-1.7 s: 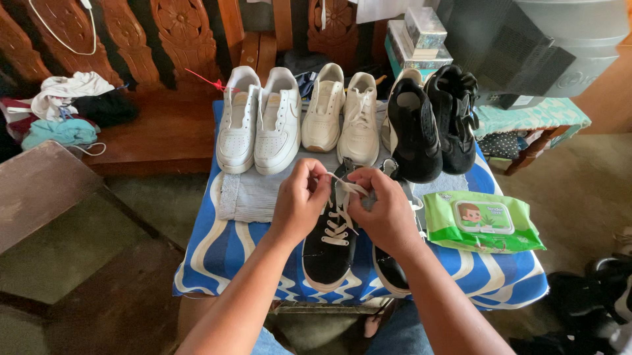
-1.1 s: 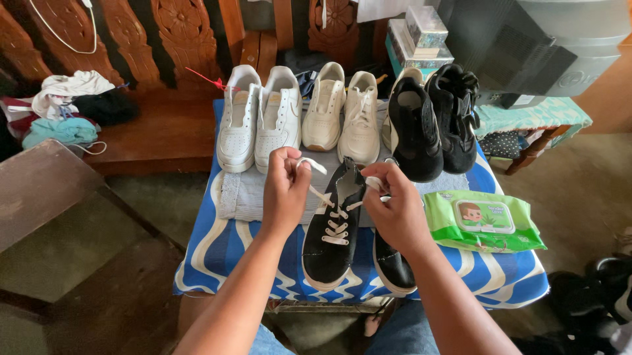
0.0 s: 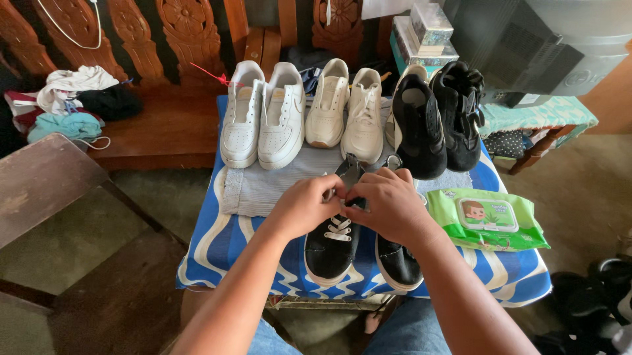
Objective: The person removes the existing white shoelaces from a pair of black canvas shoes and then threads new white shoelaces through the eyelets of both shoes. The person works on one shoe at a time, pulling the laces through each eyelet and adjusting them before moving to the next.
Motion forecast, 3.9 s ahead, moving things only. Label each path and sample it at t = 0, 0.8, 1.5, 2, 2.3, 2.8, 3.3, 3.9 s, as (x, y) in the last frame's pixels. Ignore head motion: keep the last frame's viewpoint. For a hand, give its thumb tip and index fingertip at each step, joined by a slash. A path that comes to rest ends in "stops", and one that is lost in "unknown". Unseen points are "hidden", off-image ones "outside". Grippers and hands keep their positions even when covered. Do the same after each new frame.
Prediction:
left hand: (340, 207)/(338, 195) (334, 204)/(339, 196) (334, 200)/(337, 194) stops
right hand: (347, 213)/(352, 203) (347, 209)/(348, 202) (354, 196)/(356, 190) (353, 192)/(356, 185) (348, 203)/(350, 198) stops

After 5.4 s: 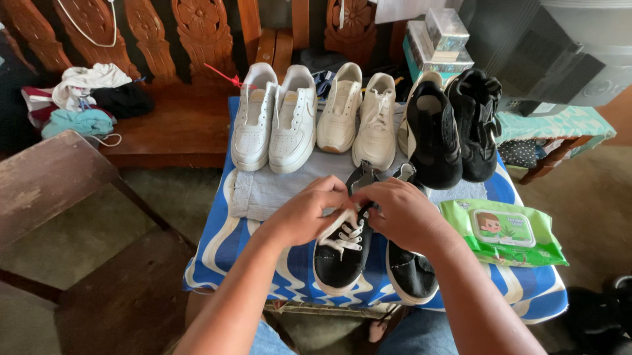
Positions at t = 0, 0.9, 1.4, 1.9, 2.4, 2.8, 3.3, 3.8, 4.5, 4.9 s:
black canvas shoe with white sole: (346, 234) (345, 201) (338, 216) stops
white shoelace: (344, 232) (341, 211) (342, 218) (341, 214) stops
left hand: (349, 217)/(354, 211) (334, 192)/(339, 188) (345, 202)/(339, 197) (336, 192)/(327, 189) (338, 191)/(336, 180) (343, 190)/(337, 183) (341, 183)/(333, 176) (343, 195)/(339, 185) (330, 167)/(324, 165) (320, 162)/(309, 166)
right hand: (371, 215)/(357, 200) (365, 190)/(364, 182) (359, 196)/(352, 184) (359, 197)/(354, 190) (360, 197)/(354, 190) (362, 195)/(352, 187) (346, 188)/(349, 182) (347, 166)/(350, 165) (349, 181)/(347, 179) (346, 195)/(349, 196)

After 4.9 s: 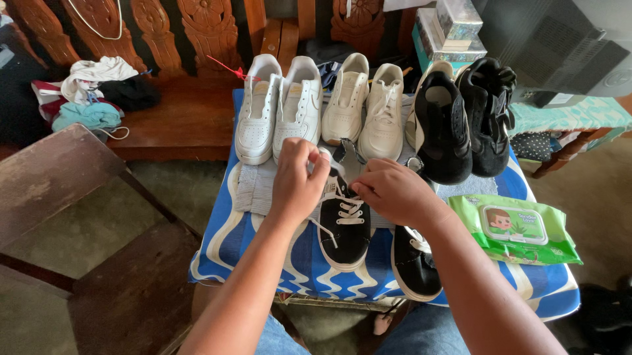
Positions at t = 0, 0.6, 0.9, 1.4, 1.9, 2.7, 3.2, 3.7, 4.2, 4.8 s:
left hand: (326, 153)/(315, 157) (338, 196)/(344, 190) (334, 197)/(339, 188) (345, 195)/(338, 189) (351, 201)/(345, 196) (351, 195)/(346, 178) (351, 190)/(351, 183) (348, 168)/(351, 161) (351, 170)/(344, 163) (347, 171)/(340, 165)
right hand: (353, 188)/(357, 188) (356, 209)/(354, 198) (355, 207)/(355, 198) (348, 196)/(351, 192) (368, 188)/(362, 174) (360, 194)/(358, 177) (367, 166)/(372, 140) (353, 191)/(354, 160) (361, 188)/(358, 159) (364, 199)/(354, 159)

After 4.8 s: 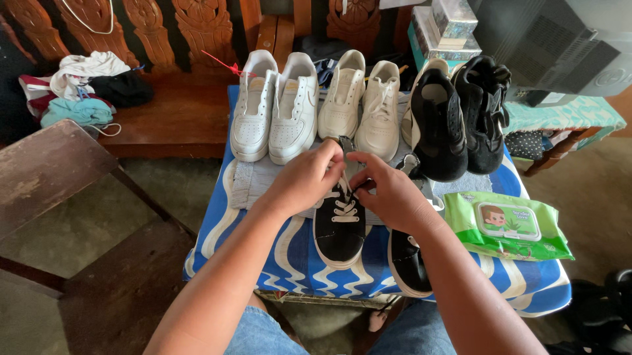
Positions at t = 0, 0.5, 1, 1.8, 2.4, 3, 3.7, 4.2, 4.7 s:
left hand: (343, 169)/(336, 162) (340, 165)/(332, 158) (343, 164)/(336, 159) (327, 168)/(331, 164) (333, 184)/(334, 178) (331, 183)/(333, 177) stops
right hand: (360, 196)/(350, 157) (360, 191)/(354, 156) (361, 189)/(356, 154) (348, 196)/(339, 167) (349, 194)/(348, 183) (348, 192)/(348, 184) (351, 176)/(350, 165) (351, 180)/(354, 171) (357, 170)/(347, 170)

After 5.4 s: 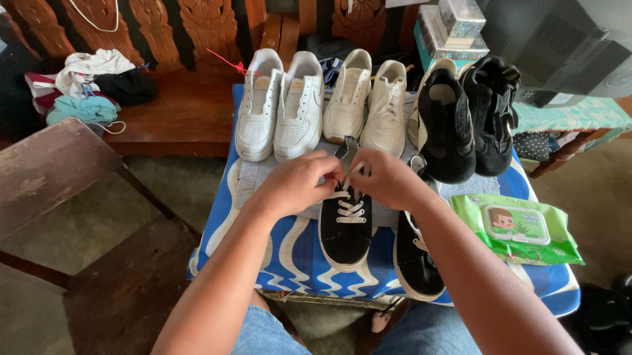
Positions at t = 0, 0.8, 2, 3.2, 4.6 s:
left hand: (333, 186)/(335, 178) (343, 196)/(343, 176) (346, 207)/(345, 200) (339, 204)/(341, 194) (342, 197)/(336, 186)
right hand: (354, 180)/(359, 177) (364, 160)/(367, 129) (364, 213)/(364, 202) (355, 206)/(359, 187) (346, 210)/(352, 195)

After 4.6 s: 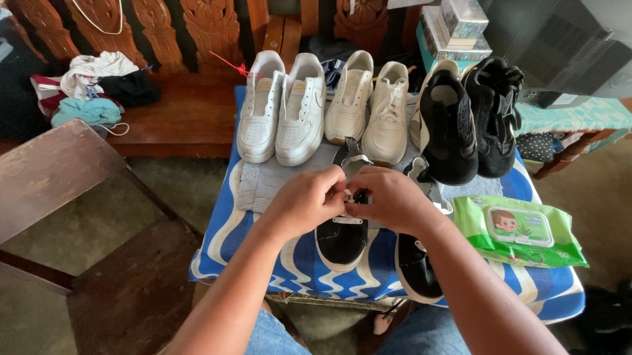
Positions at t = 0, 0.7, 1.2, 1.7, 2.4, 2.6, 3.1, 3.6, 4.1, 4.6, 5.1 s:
left hand: (343, 197)/(337, 186) (337, 204)/(336, 197) (348, 188)/(341, 181) (341, 198)/(335, 191) (339, 203)/(334, 192) (335, 201)/(332, 193) (341, 188)/(331, 187) (335, 199)/(327, 192) (332, 179)/(318, 155) (339, 201)/(336, 189) (351, 200)/(341, 196)
right hand: (347, 211)/(353, 195) (352, 200)/(357, 190) (347, 200)/(352, 186) (346, 185)/(349, 185) (344, 194)/(350, 192) (340, 196)/(344, 191) (340, 200)/(347, 192) (343, 188)/(345, 187) (362, 219)/(370, 186) (357, 209)/(358, 201) (350, 196)/(349, 181)

